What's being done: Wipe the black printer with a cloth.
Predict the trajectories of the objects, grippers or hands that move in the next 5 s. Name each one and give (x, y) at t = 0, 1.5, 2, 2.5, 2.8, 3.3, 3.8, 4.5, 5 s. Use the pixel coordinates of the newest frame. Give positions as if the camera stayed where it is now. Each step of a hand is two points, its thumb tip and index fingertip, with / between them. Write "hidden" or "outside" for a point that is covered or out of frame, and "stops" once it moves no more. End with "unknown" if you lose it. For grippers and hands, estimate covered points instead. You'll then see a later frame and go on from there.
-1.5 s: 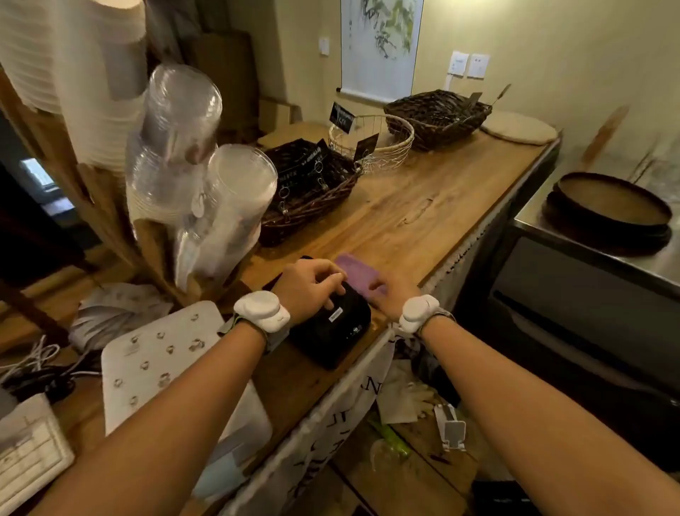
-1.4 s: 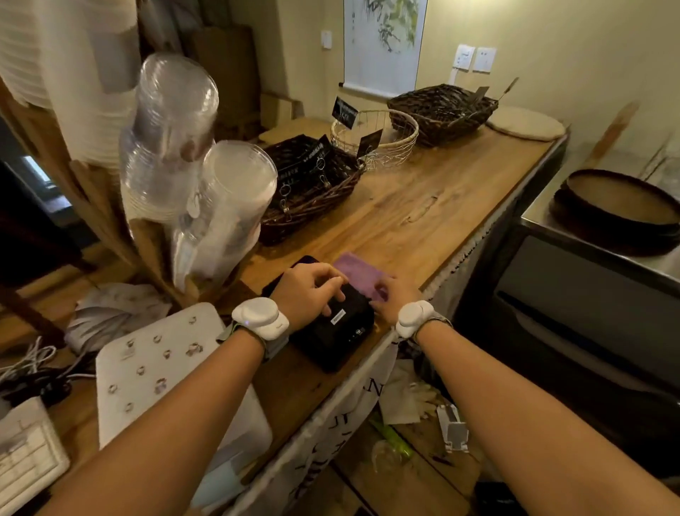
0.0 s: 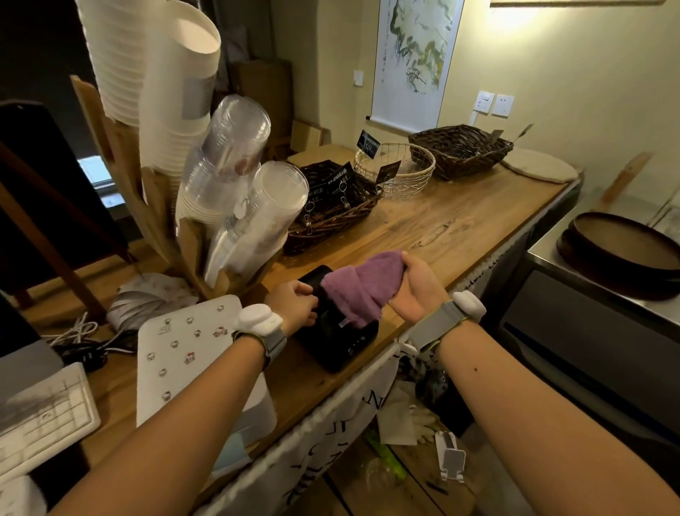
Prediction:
purple cloth: (363, 287) (311, 291) (348, 303) (340, 300) (364, 320) (369, 336) (349, 371) (336, 283) (345, 291)
left hand: (316, 299)/(314, 293) (289, 304)/(290, 262) (308, 299)/(297, 276) stops
right hand: (396, 253)/(379, 256) (319, 279)/(317, 271) (361, 297)/(369, 281) (344, 308)/(352, 284) (376, 307)/(391, 302) (351, 354)/(375, 344) (362, 357)/(372, 350) (335, 266)/(331, 263) (332, 269)/(336, 286)

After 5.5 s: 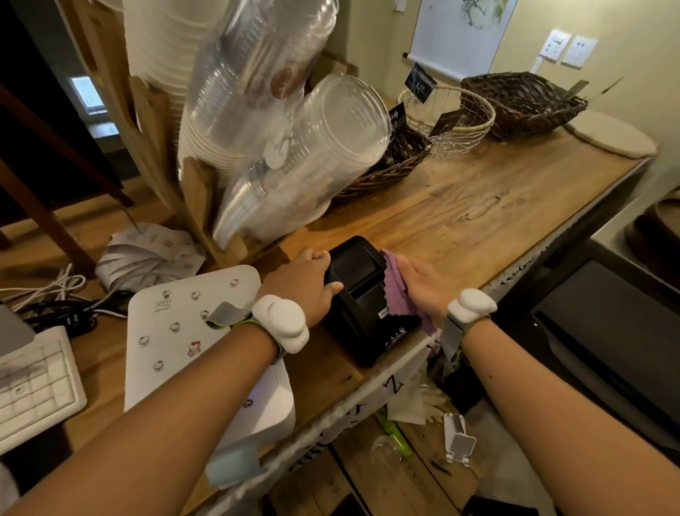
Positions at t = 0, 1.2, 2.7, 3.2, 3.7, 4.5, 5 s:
purple cloth: (399, 288) (355, 260) (416, 300) (342, 263) (296, 268) (313, 283) (316, 298)
left hand: (339, 281)/(327, 253) (339, 283)/(320, 268) (342, 277)/(325, 277) (370, 269)/(341, 245) (308, 284)/(282, 259) (328, 294)/(303, 276) (297, 311)/(282, 305)
right hand: (400, 256)/(382, 264) (327, 234)/(323, 238) (415, 274)/(418, 296) (373, 268)/(345, 264) (357, 274)/(370, 242) (365, 265)/(366, 242) (368, 262)/(371, 238)

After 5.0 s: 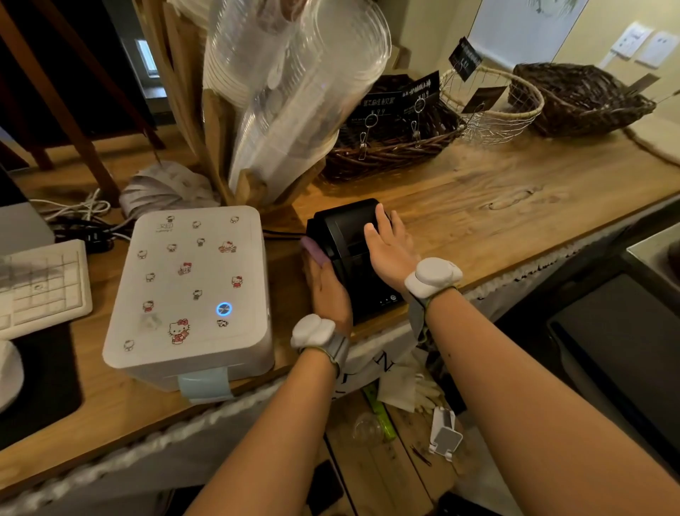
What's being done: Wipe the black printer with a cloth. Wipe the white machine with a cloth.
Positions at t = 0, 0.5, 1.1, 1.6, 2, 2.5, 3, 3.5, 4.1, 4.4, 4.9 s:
purple cloth: (314, 252) (331, 242) (325, 240) (344, 226) (329, 253) (222, 253) (168, 286) (176, 260) (173, 257) (87, 289) (136, 212)
left hand: (292, 259)/(281, 254) (343, 258)/(318, 232) (329, 248)/(308, 234) (332, 231)/(327, 206) (325, 221)/(339, 207) (161, 200)/(177, 167) (130, 213)/(147, 200) (129, 213)/(150, 188) (141, 229)/(158, 210) (143, 232)/(160, 211) (143, 234)/(159, 216)
right hand: (370, 224)/(379, 203) (371, 226)/(379, 205) (378, 224)/(376, 208) (357, 226)/(364, 205) (358, 218)/(353, 226) (258, 198)/(262, 195) (134, 291)/(176, 235) (153, 233)/(186, 213) (182, 205)/(162, 187) (66, 289)/(95, 262) (111, 166)/(133, 161)

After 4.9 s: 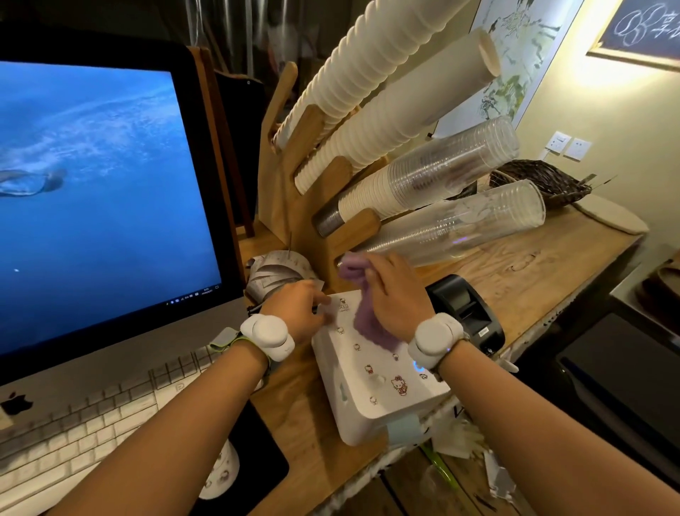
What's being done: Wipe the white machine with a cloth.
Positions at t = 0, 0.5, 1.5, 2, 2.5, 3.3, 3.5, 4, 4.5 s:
purple cloth: (367, 301) (352, 354) (393, 315) (416, 337) (406, 325) (410, 348) (418, 367) (382, 417) (441, 386)
left hand: (333, 315)/(332, 300) (334, 315)/(331, 299) (331, 309)/(326, 311) (380, 373)/(342, 297) (374, 373)/(344, 297) (391, 367)/(344, 296) (391, 366)/(346, 298) (382, 356)/(343, 299) (392, 360)/(346, 298)
right hand: (364, 272)/(349, 265) (349, 357)/(342, 321) (398, 307)/(386, 288) (420, 324)/(410, 310) (411, 322)/(407, 293) (419, 352)/(412, 326) (428, 386)/(417, 362) (388, 434)/(374, 409) (446, 350)/(430, 342)

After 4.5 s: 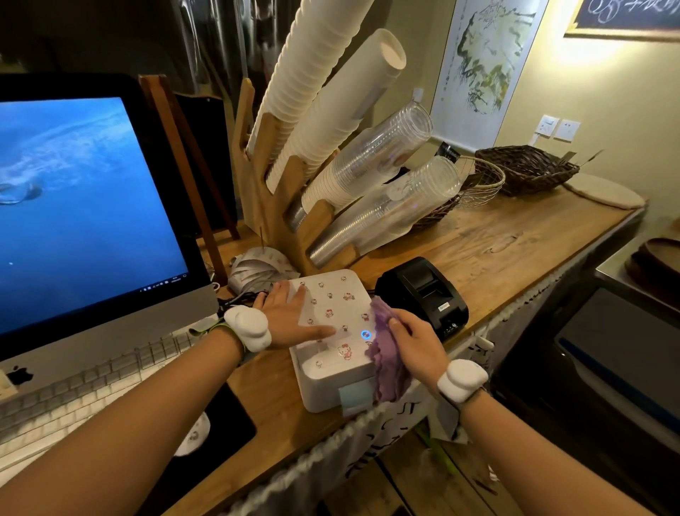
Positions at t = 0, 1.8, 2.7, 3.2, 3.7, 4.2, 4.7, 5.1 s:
purple cloth: (387, 351) hidden (429, 368) (273, 303) (276, 299) (281, 312) (289, 361) (277, 309)
left hand: (336, 329)/(304, 280) (330, 346)/(309, 278) (319, 338)/(303, 300) (275, 267)/(289, 268) (269, 290)/(278, 298) (276, 309)/(280, 311) (289, 357)/(300, 365) (277, 305)/(285, 310)

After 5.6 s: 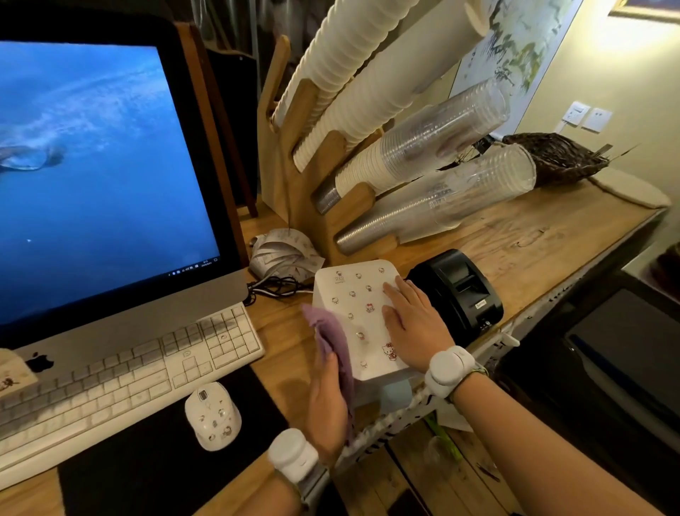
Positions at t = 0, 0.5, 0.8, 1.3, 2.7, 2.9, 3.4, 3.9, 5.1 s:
purple cloth: (331, 343) (360, 275) (349, 302) (347, 382) (439, 374) (438, 379) (429, 389) (420, 399) (438, 386)
left hand: (339, 348)/(333, 343) (357, 286)/(374, 267) (341, 281)/(343, 262) (339, 343)/(342, 327) (378, 393)/(399, 347) (402, 391)/(398, 349) (406, 368)/(400, 355) (406, 366)/(399, 356) (347, 356)/(334, 329)
right hand: (384, 305)/(385, 282) (364, 277)/(336, 297) (357, 297)/(351, 282) (355, 403)/(349, 367) (436, 391)/(444, 358) (426, 390)/(436, 369) (345, 427)/(365, 396) (419, 394)/(424, 391) (446, 349)/(425, 331)

